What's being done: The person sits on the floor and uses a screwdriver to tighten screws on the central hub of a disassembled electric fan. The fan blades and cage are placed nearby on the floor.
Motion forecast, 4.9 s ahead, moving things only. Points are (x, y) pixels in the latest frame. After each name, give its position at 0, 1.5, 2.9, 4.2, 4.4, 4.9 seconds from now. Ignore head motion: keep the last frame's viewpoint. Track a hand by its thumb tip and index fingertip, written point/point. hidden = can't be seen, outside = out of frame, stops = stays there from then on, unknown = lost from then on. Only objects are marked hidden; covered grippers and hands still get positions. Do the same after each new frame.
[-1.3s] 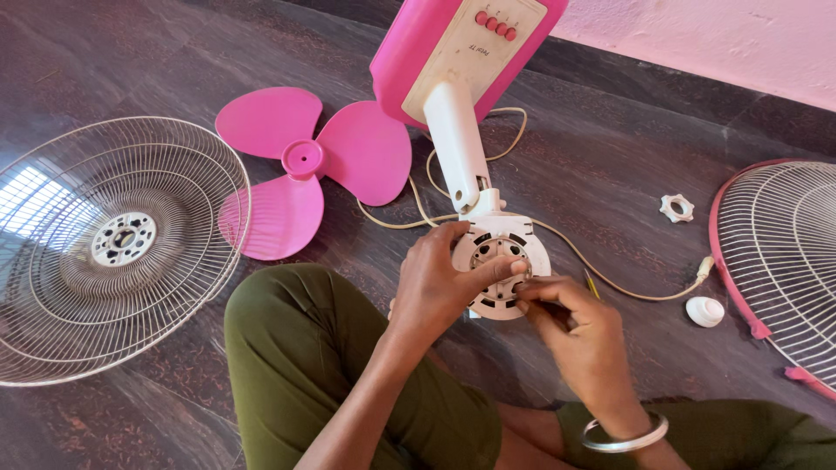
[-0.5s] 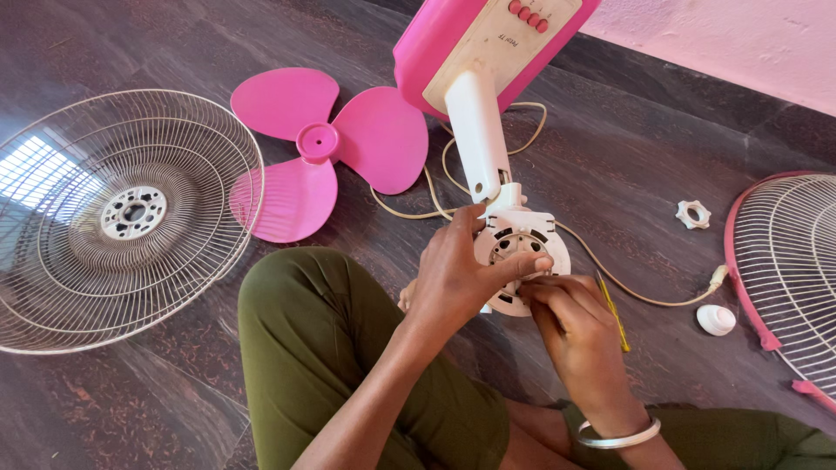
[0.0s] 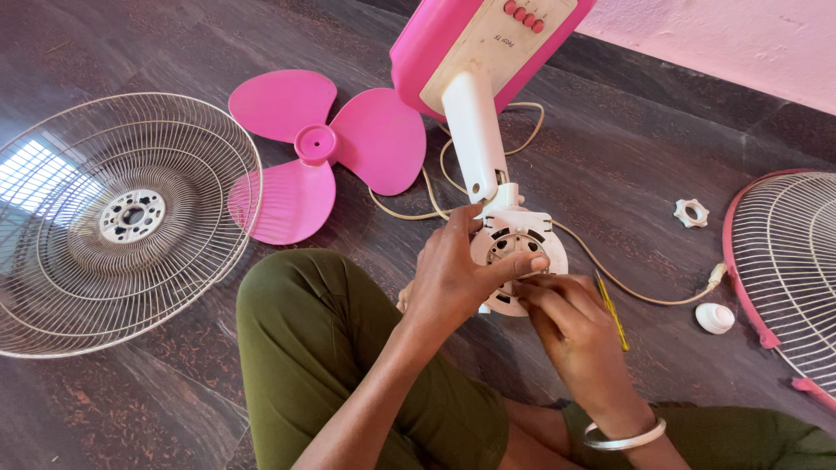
left hand: (545, 263)/(485, 207) (542, 263)/(481, 209) (545, 267)/(482, 216) (478, 258)/(475, 246) (482, 256)/(476, 245) (485, 256)/(479, 242)
right hand: (525, 308)/(520, 287) (535, 315)/(521, 292) (588, 300)/(584, 285) (566, 300)/(562, 291) (574, 298)/(570, 288) (606, 281)/(605, 266)

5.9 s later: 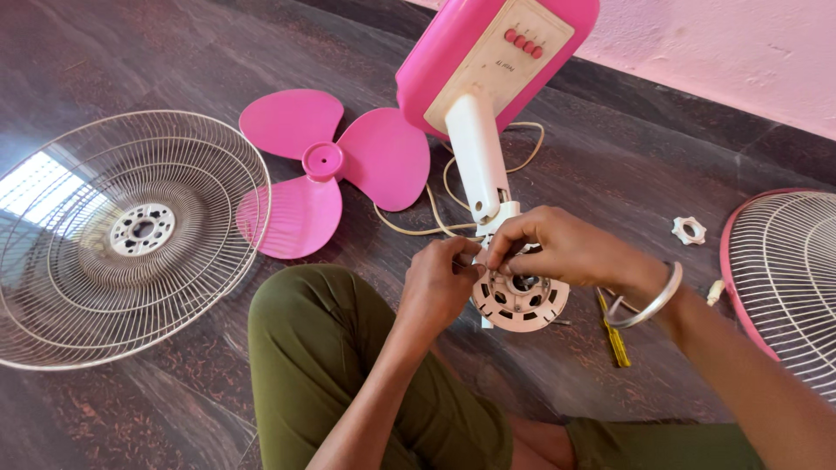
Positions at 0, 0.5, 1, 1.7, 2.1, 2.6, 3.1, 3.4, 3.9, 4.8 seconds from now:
right hand: (506, 271)/(494, 266) (505, 274)/(501, 271) (501, 277)/(495, 273) (504, 271)/(501, 271) (505, 271)/(502, 270) (496, 275)/(489, 253) (504, 270)/(499, 242) (514, 252)/(509, 239) (548, 287)/(565, 251) (539, 281)/(540, 266)

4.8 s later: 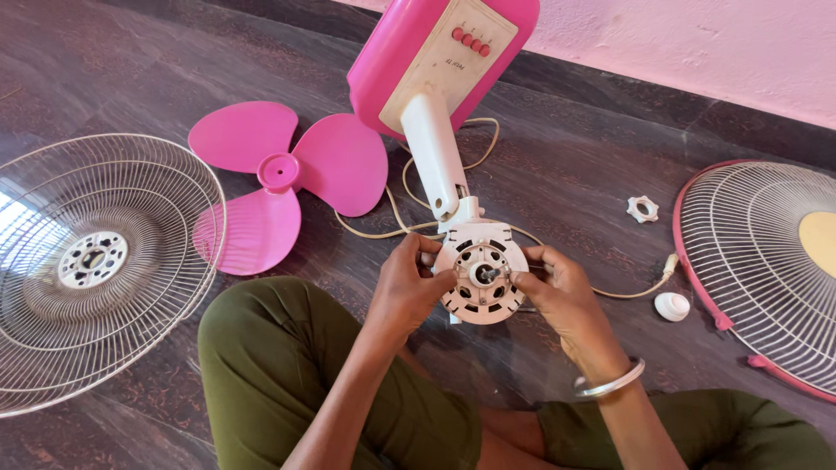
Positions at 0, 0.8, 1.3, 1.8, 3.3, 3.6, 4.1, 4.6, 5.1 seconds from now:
grey metal screwdriver: (526, 309) (529, 286) (530, 274) (565, 249) (559, 258) (553, 261) (531, 265) (526, 263) (535, 265)
right hand: (508, 275)/(508, 260) (509, 312)/(506, 302) (533, 302)/(536, 292) (586, 269)/(572, 263) (550, 256)/(555, 247) (547, 258)/(557, 247) (526, 269)/(532, 255) (515, 267)/(527, 259) (513, 267)/(566, 198)

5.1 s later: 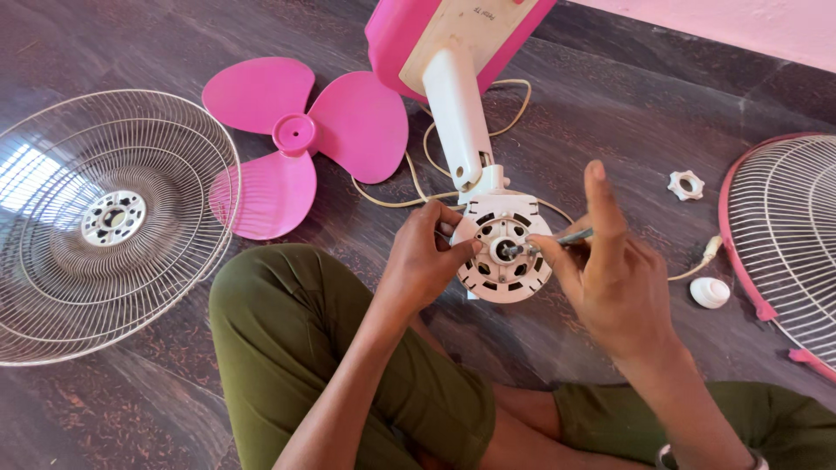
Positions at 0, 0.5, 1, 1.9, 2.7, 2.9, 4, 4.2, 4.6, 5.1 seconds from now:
right hand: (533, 244)/(598, 168) (576, 226)/(580, 170) (567, 245)/(580, 228) (578, 230)/(562, 197) (566, 232)/(590, 227) (557, 236)/(594, 234) (568, 241)/(580, 223) (563, 243)/(572, 225) (575, 237)/(570, 212) (587, 240)/(591, 225)

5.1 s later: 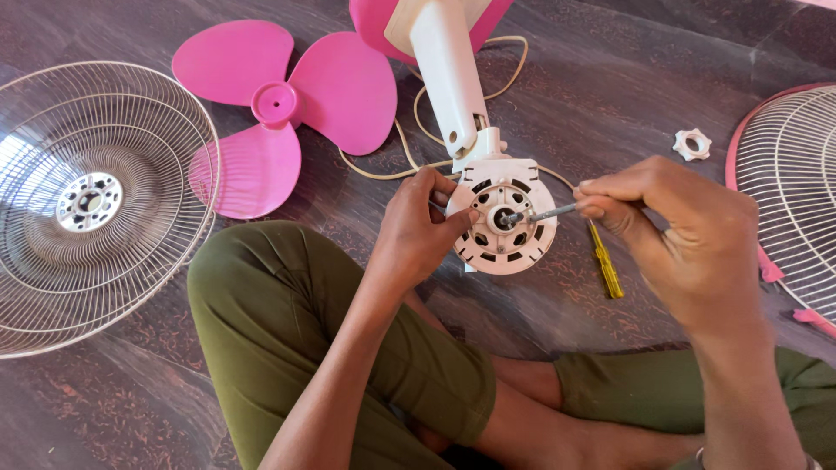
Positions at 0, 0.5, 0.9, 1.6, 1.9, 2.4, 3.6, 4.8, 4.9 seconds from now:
left hand: (478, 212)/(453, 200) (476, 212)/(453, 198) (477, 210)/(454, 197) (480, 212)/(466, 151) (475, 213)/(469, 156) stops
right hand: (586, 205)/(591, 188) (551, 202)/(570, 188) (578, 200)/(563, 182) (564, 199)/(563, 180) (587, 200)/(560, 181) (563, 204)/(586, 193) (548, 207)/(573, 206) (545, 194)/(567, 198) (550, 196)/(562, 182)

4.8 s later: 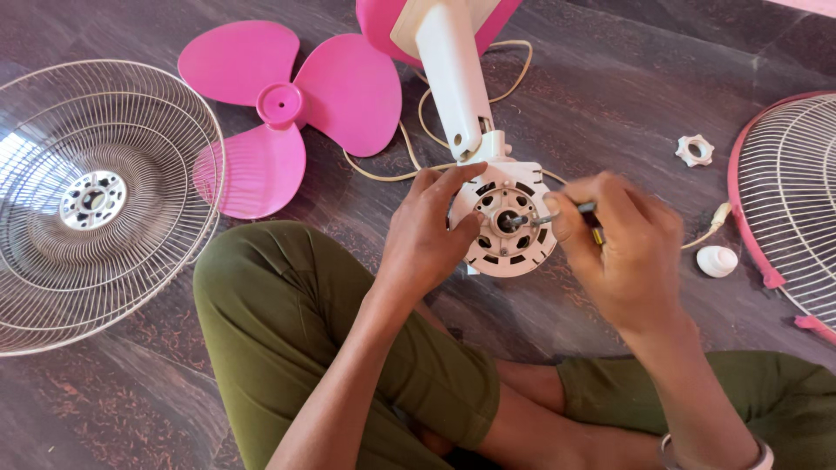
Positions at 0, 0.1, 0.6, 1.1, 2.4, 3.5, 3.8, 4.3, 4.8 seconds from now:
grey metal screwdriver: (562, 214) (565, 211) (553, 211) (572, 206) (561, 209) (657, 174) (604, 190) (528, 277) (529, 286)
right hand: (547, 201)/(569, 205) (552, 203)/(564, 189) (562, 220)/(551, 196) (555, 207)/(572, 184) (547, 215)/(545, 202) (670, 161)/(662, 168) (586, 200)/(603, 176) (548, 236)/(569, 205) (527, 242)/(532, 219)

